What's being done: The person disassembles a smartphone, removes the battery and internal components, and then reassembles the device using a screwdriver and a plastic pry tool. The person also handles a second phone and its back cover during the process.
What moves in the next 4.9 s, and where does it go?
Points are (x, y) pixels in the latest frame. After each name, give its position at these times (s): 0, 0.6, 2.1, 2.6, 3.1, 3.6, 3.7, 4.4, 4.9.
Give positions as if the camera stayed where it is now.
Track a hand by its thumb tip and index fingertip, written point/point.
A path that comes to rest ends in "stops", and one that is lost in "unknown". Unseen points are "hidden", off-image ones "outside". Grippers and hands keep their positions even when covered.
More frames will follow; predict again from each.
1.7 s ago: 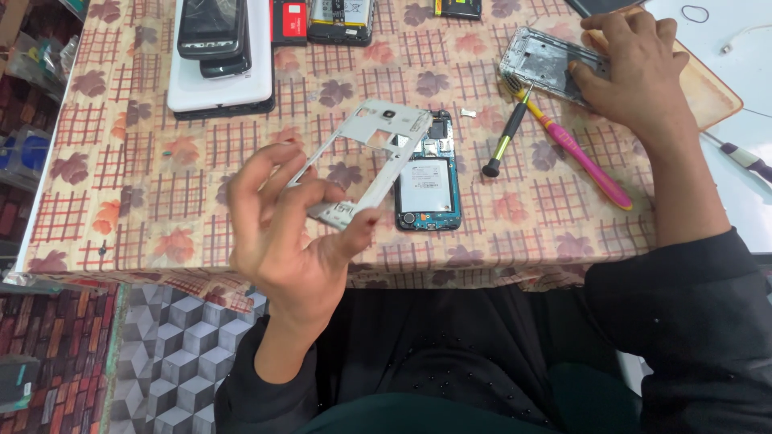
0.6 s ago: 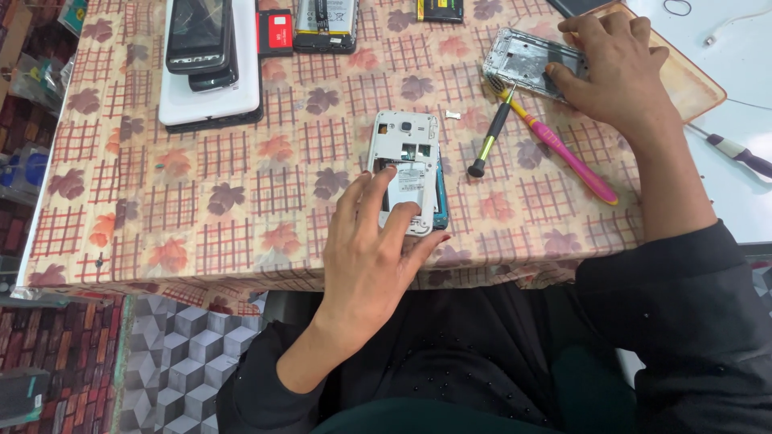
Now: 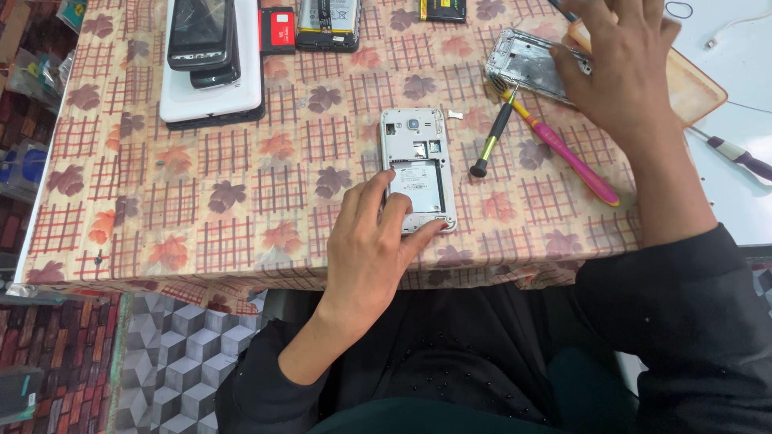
white plastic phone midframe: (416, 169) (413, 173) (413, 194) (408, 195) (415, 221) (421, 244) (420, 244) (422, 250) (410, 159)
opened smartphone with white battery bay: (416, 176) (413, 178) (414, 202) (409, 203) (416, 227) (423, 251) (423, 250) (423, 257) (410, 166)
left hand: (436, 226)/(400, 208) (435, 242)/(385, 166) (392, 195)/(386, 159) (388, 196)/(384, 182) (392, 213)/(390, 222) (379, 198)/(383, 213) (380, 198)/(383, 209) (384, 200)/(387, 213) (397, 214)/(390, 218)
right hand: (564, 64)/(570, 23) (433, 161)/(409, 114) (422, 160)/(396, 91) (423, 134)/(428, 167) (431, 167)/(434, 186) (420, 195)/(418, 212) (418, 197)/(414, 212) (419, 196)/(414, 211) (434, 97)/(420, 126)

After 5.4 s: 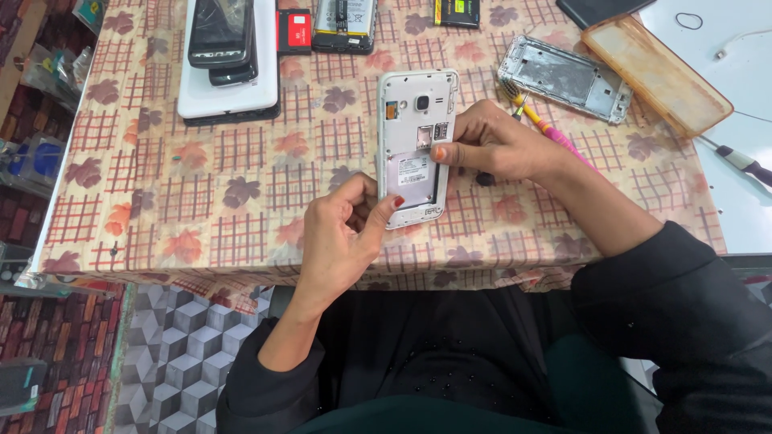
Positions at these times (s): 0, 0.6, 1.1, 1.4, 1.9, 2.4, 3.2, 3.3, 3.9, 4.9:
white plastic phone midframe: (415, 148) (409, 123) (402, 125) (411, 144) (416, 170) stops
opened smartphone with white battery bay: (415, 157) (408, 130) (402, 132) (411, 149) (417, 175) stops
black and green precision screwdriver: (489, 176) (489, 176) (489, 176) (489, 176) (530, 46) (563, 35) (643, 115) (649, 134) (636, 130) (521, 181)
left hand: (399, 197)/(386, 210) (403, 196)/(389, 161) (403, 197)/(387, 159) (412, 205)/(397, 175) (427, 226)/(395, 229) (426, 227)/(414, 218) (417, 246)/(415, 217) (417, 246)/(415, 217) (417, 241)/(414, 219) (428, 231)/(415, 221)
right hand: (435, 154)/(430, 161) (437, 201)/(427, 189) (437, 133)/(440, 143) (511, 167)/(480, 130) (525, 49)/(530, 39) (569, 6)/outside (599, 128)/(702, 84) (607, 141)/(702, 103) (602, 144)/(689, 102) (510, 194)/(621, 162)

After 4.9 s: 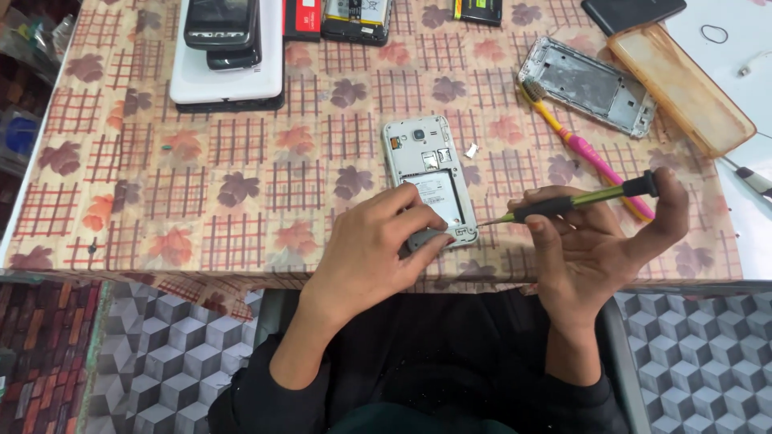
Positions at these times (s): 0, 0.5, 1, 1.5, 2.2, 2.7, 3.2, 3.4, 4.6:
black and green precision screwdriver: (569, 203) (560, 208) (560, 205) (545, 205) (567, 208) (550, 191) (592, 179) (593, 197) (604, 208)
left hand: (444, 241)/(431, 230) (441, 237)/(438, 223) (444, 237)/(441, 223) (444, 238)/(439, 225) (445, 239)/(439, 224) (446, 237)/(440, 224) (407, 251)/(416, 230) (408, 251)/(416, 230) (406, 254)/(412, 235)
right hand: (533, 207)/(657, 183) (528, 217)/(642, 203) (525, 217)/(632, 202) (513, 222)/(586, 186) (498, 219)/(568, 181) (489, 207)/(574, 179) (506, 205)/(594, 165) (481, 210)/(570, 176) (508, 220)/(611, 184)

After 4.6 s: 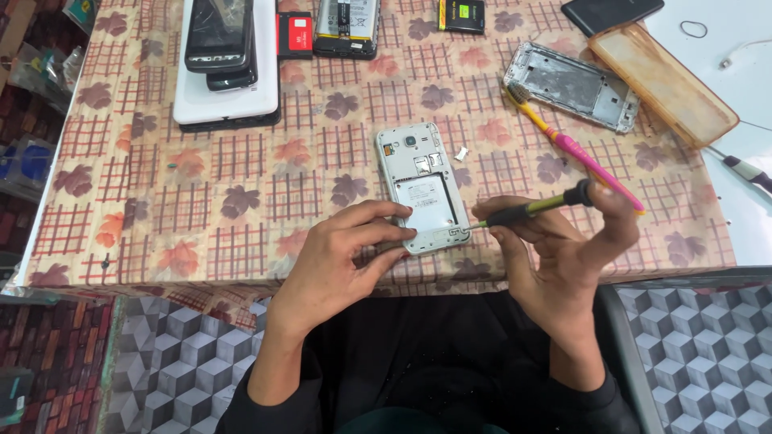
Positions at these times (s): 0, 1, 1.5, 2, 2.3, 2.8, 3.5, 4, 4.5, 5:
black and green precision screwdriver: (533, 209) (648, 163) (648, 191) (493, 240) (489, 240) (485, 242) (485, 245) (458, 238) (436, 233) (429, 231)
right hand: (497, 220)/(588, 181) (624, 170)/(702, 169) (596, 184)/(669, 176) (468, 237)/(552, 225) (462, 238)/(541, 228) (462, 243)/(540, 227) (457, 246)/(534, 239) (439, 249)/(493, 230) (433, 249)/(462, 222) (407, 246)/(448, 213)

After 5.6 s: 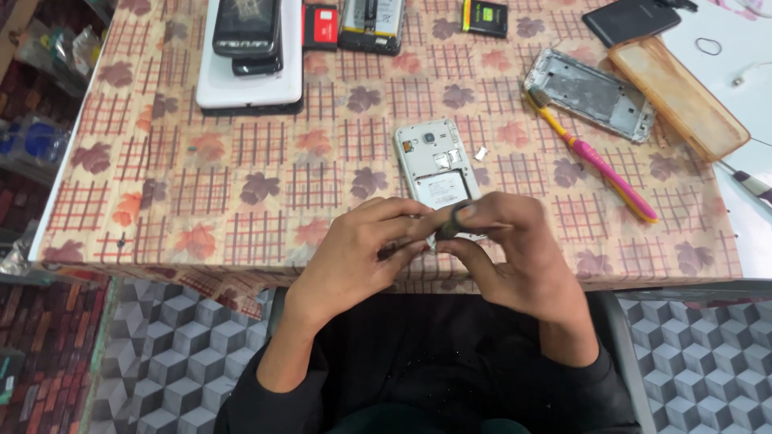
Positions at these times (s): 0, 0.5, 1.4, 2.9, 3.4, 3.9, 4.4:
white plastic phone midframe: (439, 182) (439, 182) (411, 191) (405, 189) stops
opened smartphone with white battery bay: (440, 186) (440, 186) (404, 190) stops
black and green precision screwdriver: (450, 224) (473, 223) (680, 176) (551, 216) (532, 221) (532, 222) (539, 222)
left hand: (422, 250)/(428, 230) (428, 259)/(432, 226) (385, 233)/(405, 197) (432, 248)/(442, 230) (431, 247)/(442, 229) (420, 245)/(444, 228) (433, 247)/(439, 233)
right hand: (443, 240)/(471, 200) (435, 234)/(514, 207) (649, 176)/(746, 190) (523, 220)/(622, 203) (506, 227)/(597, 207) (507, 228)/(596, 209) (513, 226)/(616, 209)

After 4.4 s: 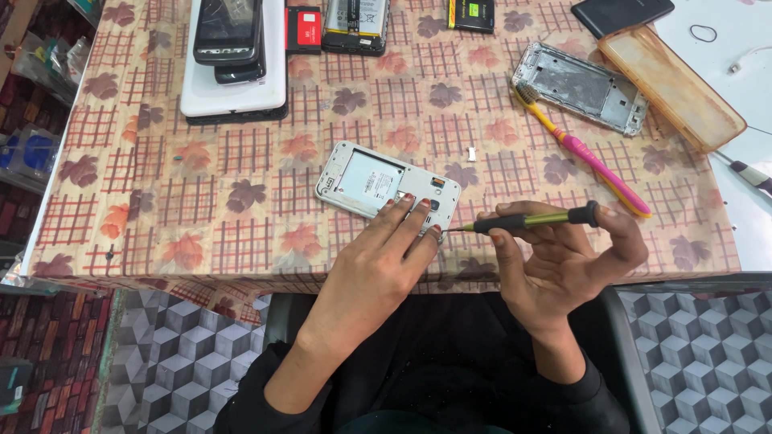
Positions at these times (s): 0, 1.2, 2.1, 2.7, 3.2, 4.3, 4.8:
white plastic phone midframe: (388, 192) (388, 192) (388, 192) (398, 176) (388, 172) (440, 188) (440, 188)
opened smartphone with white battery bay: (385, 189) (385, 189) (385, 189) (398, 172) (388, 168) (440, 184) (440, 184)
black and green precision screwdriver: (523, 222) (491, 213) (495, 223) (707, 170) (738, 131) (552, 215) (543, 218)
left hand: (420, 249)/(426, 235) (411, 248)/(424, 229) (439, 251)/(432, 220) (382, 246)/(387, 230) (397, 247)/(412, 216) (438, 264)/(454, 239) (439, 264)/(456, 239)
right hand: (499, 226)/(599, 207) (450, 220)/(535, 195) (467, 230)/(542, 209) (677, 159)/(742, 163) (708, 150)/(759, 143) (533, 214)/(632, 190) (525, 222)/(612, 202)

